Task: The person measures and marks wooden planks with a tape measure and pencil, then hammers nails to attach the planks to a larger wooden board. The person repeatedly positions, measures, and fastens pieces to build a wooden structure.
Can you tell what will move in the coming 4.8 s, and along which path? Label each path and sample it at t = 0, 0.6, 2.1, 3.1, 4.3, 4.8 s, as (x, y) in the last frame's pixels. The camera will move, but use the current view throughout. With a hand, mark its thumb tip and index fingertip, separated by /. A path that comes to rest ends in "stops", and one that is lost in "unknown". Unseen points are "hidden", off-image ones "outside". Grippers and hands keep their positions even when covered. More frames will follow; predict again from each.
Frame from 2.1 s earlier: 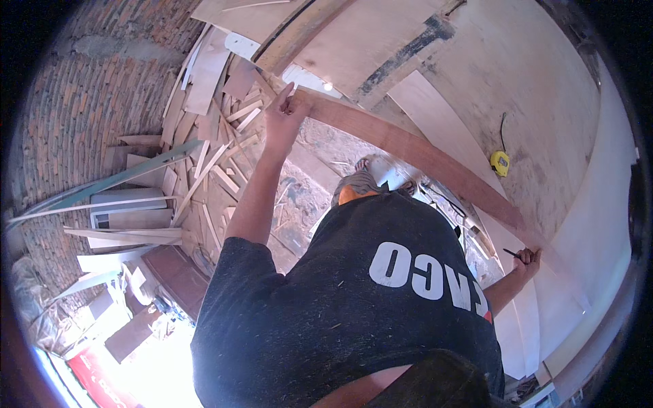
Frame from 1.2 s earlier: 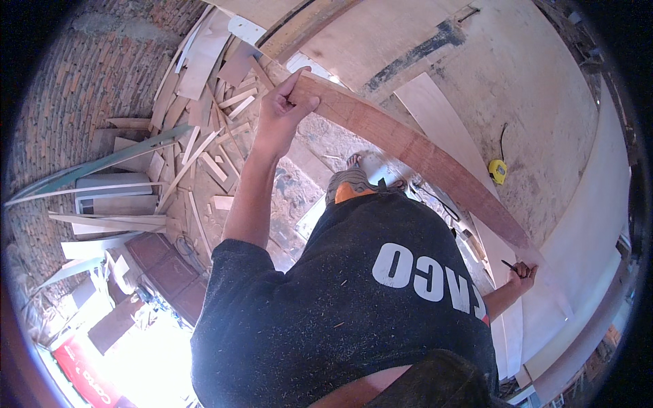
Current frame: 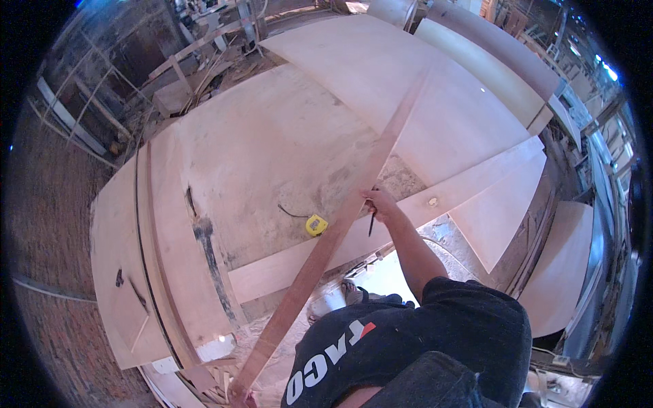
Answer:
long reddish plywood strip: (344, 219) (340, 208) (332, 181) (481, 183) (301, 291) (346, 256)
black pencil: (371, 221) (359, 221) (326, 235) (498, 280) (474, 225) (457, 200)
left hand: (247, 387)/(235, 382) (254, 361)/(247, 359) (277, 316)/(273, 307) (336, 278)/(335, 270) (209, 298)/(207, 290) (273, 294)/(275, 291)
right hand: (361, 191)/(362, 190) (344, 192)/(344, 191) (327, 188)/(322, 191) (476, 283)/(488, 271) (454, 258)/(450, 241) (411, 224)/(405, 196)

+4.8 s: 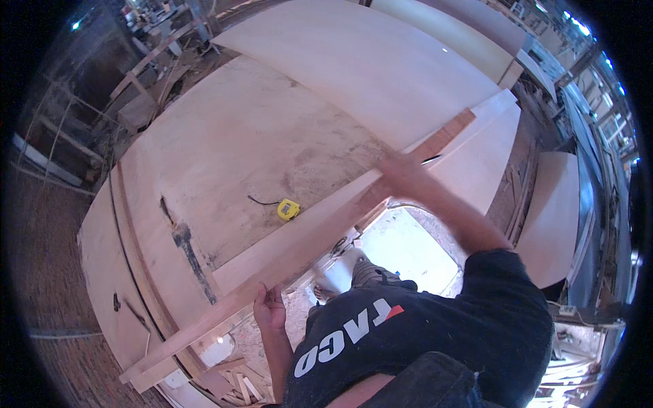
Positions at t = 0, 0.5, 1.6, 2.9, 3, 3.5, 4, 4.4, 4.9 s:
long reddish plywood strip: (321, 237) (319, 245) (340, 214) stops
yellow tape measure: (289, 209) (289, 209) (279, 196) (251, 298) (251, 300) (285, 258) (262, 288) (281, 269) (304, 248)
black pencil: (426, 160) (375, 172) hidden (452, 146) (460, 142) (372, 210) (415, 162) (418, 162) (415, 169)
left hand: (259, 287)/(260, 284) (323, 255)/(330, 255) (284, 202)/(274, 191) (262, 295)/(254, 295) (263, 296)/(255, 297) (296, 251)/(287, 255) (263, 294)/(251, 300) (282, 273)/(271, 277) (307, 249)/(293, 256)
right hand: (383, 193)/(371, 166) (356, 202)/(342, 197) (403, 205)/(404, 196) (465, 115)/(463, 116) (473, 113)/(470, 114) (360, 176)/(358, 184) (416, 132)/(415, 136) (423, 135)/(421, 137) (419, 140)/(415, 144)

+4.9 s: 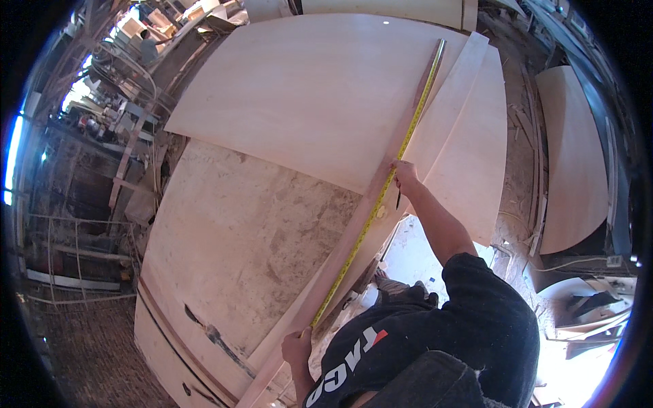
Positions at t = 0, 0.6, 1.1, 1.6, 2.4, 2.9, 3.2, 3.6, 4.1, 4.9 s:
yellow tape measure: (305, 333) (304, 333) (304, 333) (294, 332) (295, 341) (294, 351) (291, 358) (289, 357) (279, 366) (278, 365)
black pencil: (399, 196) (398, 196) (399, 197) hidden hidden (432, 113) (433, 114) (391, 182) (318, 259) (302, 310)
left hand: (310, 328)/(303, 334) (308, 330)/(301, 334) (309, 329)/(301, 334) (301, 324)/(294, 332) (300, 337)/(293, 344) (298, 344)/(290, 353) (296, 351)/(287, 359) (295, 349)/(286, 358) (285, 359)/(277, 367) (284, 358)/(274, 367)
right hand: (392, 159)/(390, 166) (390, 160)/(388, 166) (391, 159)/(388, 167) (362, 206)/(361, 187) (371, 223)/(352, 220) (418, 136)/(400, 132) (417, 135)/(400, 133) (362, 171)/(370, 178) (307, 238)/(319, 255) (301, 326)/(301, 322)

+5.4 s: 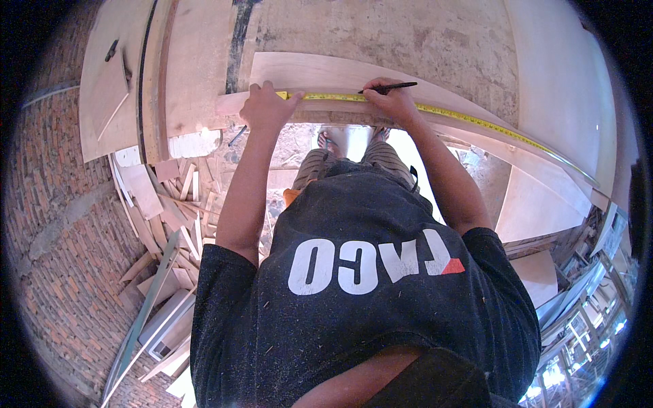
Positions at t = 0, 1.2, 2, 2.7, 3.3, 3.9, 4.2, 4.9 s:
yellow tape measure: (281, 96) (327, 124) (407, 135) (448, 131) (442, 127) (402, 127) (379, 126) (397, 119)
black pencil: (389, 88) (438, 138) (510, 155) (529, 163) (525, 159) (488, 139) (462, 106) (404, 119)
left hand: (302, 97)/(269, 92) (341, 124)/(313, 121) (411, 142)/(412, 130) (449, 132)/(442, 126) (445, 130)/(434, 127) (406, 127)/(399, 124) (382, 119)/(381, 120) (311, 90)/(318, 91)
right hand: (366, 93)/(366, 91) (442, 129)/(446, 128) (499, 156)/(503, 155) (520, 163)/(524, 161) (520, 158)/(522, 156) (488, 137)/(486, 135) (444, 107)/(455, 84) (386, 123)/(387, 101)

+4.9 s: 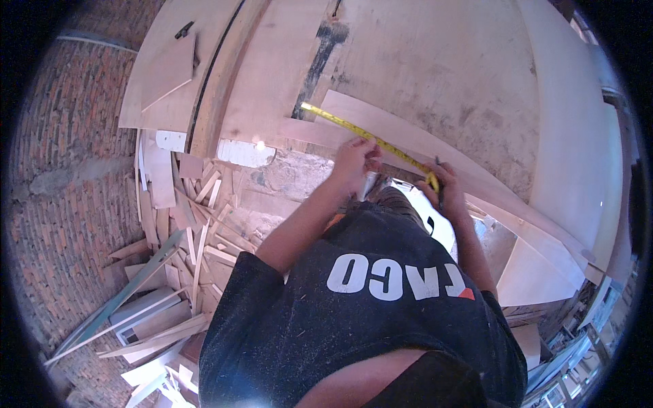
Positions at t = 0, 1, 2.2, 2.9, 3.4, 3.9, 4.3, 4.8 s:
yellow tape measure: (434, 183) (451, 177) (448, 167) stops
black pencil: (440, 184) (455, 177) (451, 166) stops
left hand: (370, 139)/(374, 142) (277, 121)/(276, 121) (271, 117)/(271, 120) stops
right hand: (424, 184)/(428, 165) (445, 180)/(448, 168) (439, 173)/(442, 163) stops

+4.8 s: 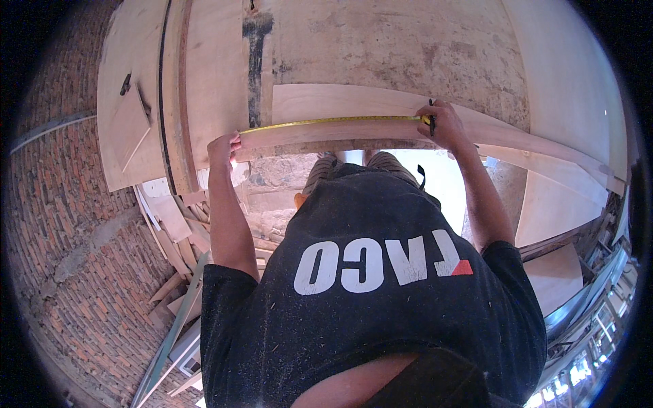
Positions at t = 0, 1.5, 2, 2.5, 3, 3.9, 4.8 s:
yellow tape measure: (426, 121) (438, 117) (415, 63) stops
black pencil: (432, 116) (445, 120) (420, 66) (285, 167) (256, 167) (218, 199) (173, 141)
T-shaped wooden saw fence: (174, 94) (174, 94) (174, 94) (175, 83) (154, 88) (141, 114) (180, 67)
left hand: (235, 133)/(237, 135) (229, 151)/(228, 150) (228, 215)/(236, 216) (164, 184)/(175, 185) (146, 186)/(148, 183) (145, 228)/(148, 210) (138, 148)/(153, 148)
right hand: (422, 129)/(421, 116) (426, 119)/(425, 102) (405, 66)/(409, 45) (278, 171)/(289, 165) (240, 169)/(248, 173) (225, 219)/(210, 192) (178, 147)/(177, 137)

